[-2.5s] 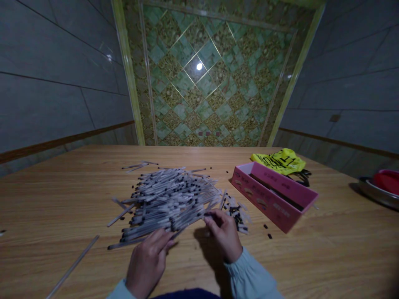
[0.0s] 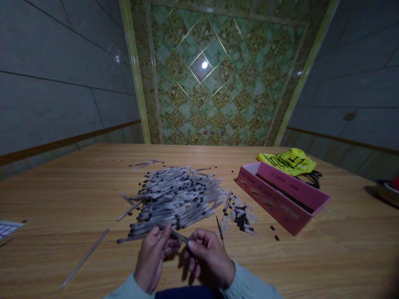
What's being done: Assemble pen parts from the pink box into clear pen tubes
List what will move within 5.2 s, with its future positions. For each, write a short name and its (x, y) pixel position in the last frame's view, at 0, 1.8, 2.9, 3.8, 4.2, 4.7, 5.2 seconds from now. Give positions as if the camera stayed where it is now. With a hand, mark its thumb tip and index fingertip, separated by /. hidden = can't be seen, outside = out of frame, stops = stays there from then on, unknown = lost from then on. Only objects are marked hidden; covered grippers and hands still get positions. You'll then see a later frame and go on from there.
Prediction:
clear pen tube: (173, 233) hidden (87, 261) stops
clear pen tube: (136, 238) (136, 238) (171, 232) (169, 232) stops
left hand: (173, 227)/(172, 229) (110, 234)/(108, 229) (172, 231)/(170, 223) (172, 228)/(169, 228) stops
right hand: (190, 242)/(190, 246) (213, 234)/(215, 236) (191, 239)/(189, 254) (188, 244)/(191, 250) (191, 237)/(191, 248) (191, 239)/(193, 246) (194, 243)/(193, 246)

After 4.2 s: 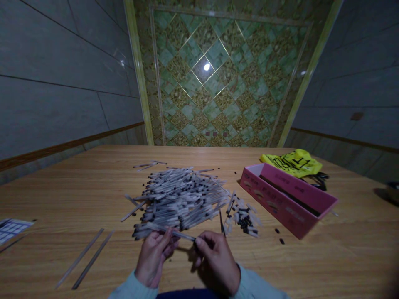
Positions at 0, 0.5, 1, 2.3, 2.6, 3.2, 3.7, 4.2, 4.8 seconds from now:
clear pen tube: (172, 233) (172, 233) (171, 232) (167, 232) stops
thin black ink refill: hidden hidden hidden hidden hidden (194, 234) (221, 220) (220, 223) (224, 220)
left hand: (175, 229)/(172, 229) (176, 229)/(172, 228) (175, 229)/(172, 230) (172, 226)/(170, 229) (173, 226)/(170, 229) (170, 225)/(169, 227) (165, 223)/(165, 226) (171, 224)/(170, 229) (171, 225)/(172, 230)
right hand: (195, 239)/(195, 249) (194, 240)/(196, 247) (197, 244)/(196, 248) (228, 217)/(228, 218) (234, 216)/(233, 213) (211, 234)/(214, 245) (226, 225)/(228, 231) (225, 233)/(227, 231) (229, 231)/(225, 230)

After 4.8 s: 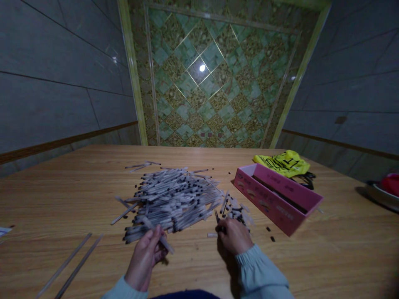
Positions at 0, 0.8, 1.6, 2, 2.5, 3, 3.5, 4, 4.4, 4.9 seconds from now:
clear pen tube: (158, 236) (177, 236) (182, 248) (184, 255) (180, 246) (183, 254) (184, 244) (163, 242) (105, 241) (110, 234)
left hand: (164, 227)/(165, 231) (180, 242)/(184, 236) (178, 251)/(187, 249) (185, 250)/(184, 273) (181, 248)/(188, 243) (186, 248)/(184, 268) (178, 249)/(187, 244) (166, 234)/(163, 253) (110, 235)/(111, 235) (118, 230)/(116, 224)
right hand: (222, 231)/(218, 230) (215, 216)/(215, 217) (193, 240)/(196, 244) (198, 248)/(194, 253) (194, 233)/(199, 242) (196, 245)/(194, 250) (194, 232)/(196, 243) (227, 218)/(222, 218) (235, 210)/(235, 212) (202, 225)/(197, 224)

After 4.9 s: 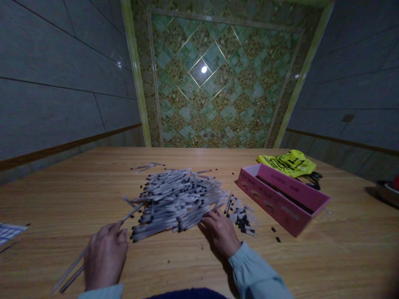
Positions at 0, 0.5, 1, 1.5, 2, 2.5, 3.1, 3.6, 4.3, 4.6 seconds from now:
clear pen tube: (118, 233) (117, 262) stops
clear pen tube: hidden (196, 234) (185, 237) (171, 236) (177, 242) (177, 242) (177, 243) (177, 244) (178, 245) (180, 246)
left hand: (126, 228)/(124, 223) (189, 250)/(193, 256) (188, 241)/(192, 232) (169, 241)/(182, 232) (175, 247)/(187, 239) (176, 247)/(186, 241) (176, 247)/(185, 243) (175, 248)/(185, 243) (177, 249)/(186, 243) (179, 248)/(186, 247)
right hand: (206, 225)/(202, 224) (201, 230)/(199, 229) (186, 248)/(184, 245) (198, 232)/(198, 242) (195, 236)/(197, 247) (194, 235)/(197, 247) (196, 238)/(198, 242) (196, 242)/(196, 242) (197, 243)/(194, 250) (198, 244)/(195, 244)

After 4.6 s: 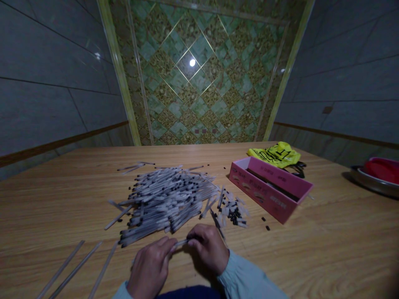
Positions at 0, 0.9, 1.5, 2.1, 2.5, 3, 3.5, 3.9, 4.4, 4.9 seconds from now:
clear pen tube: (172, 246) (173, 244) (158, 238) (161, 237) (161, 238) (163, 239) (164, 236) (162, 238) (163, 237) (163, 242)
left hand: (171, 248)/(178, 246) (173, 247)/(176, 246) (161, 231)/(160, 228) (161, 230)/(159, 225) (162, 233)/(161, 231) (164, 232)/(162, 232) (166, 236)/(168, 225) (166, 236)/(164, 233) (165, 234)/(163, 231) (169, 238)/(168, 236)
right hand: (190, 241)/(187, 242) (193, 236)/(191, 239) (227, 209)/(226, 207) (181, 239)/(171, 267) (180, 249)/(177, 268) (182, 253)/(186, 258) (179, 256)/(184, 263) (175, 261)/(187, 260) (176, 255)/(184, 260) (172, 267)/(178, 283)

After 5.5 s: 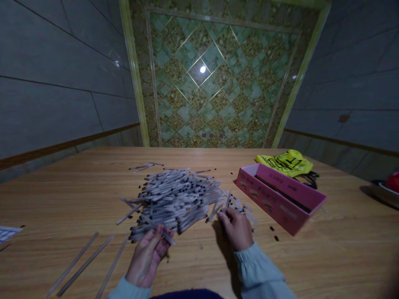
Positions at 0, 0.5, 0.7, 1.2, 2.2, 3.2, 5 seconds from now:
clear pen tube: (163, 233) (165, 234) (167, 235) (167, 235) (169, 234) (176, 243) (140, 227)
left hand: (166, 229)/(164, 228) (169, 231)/(166, 228) (169, 230)/(166, 229) (169, 230)/(167, 229) (174, 232)/(174, 234) (173, 243)/(183, 238) (146, 222)/(147, 219)
right hand: (221, 212)/(221, 217) (233, 203)/(230, 206) (217, 208)/(202, 225) (215, 216)/(186, 236) (187, 251)/(183, 266) (193, 241)/(192, 235) outside/(155, 286)

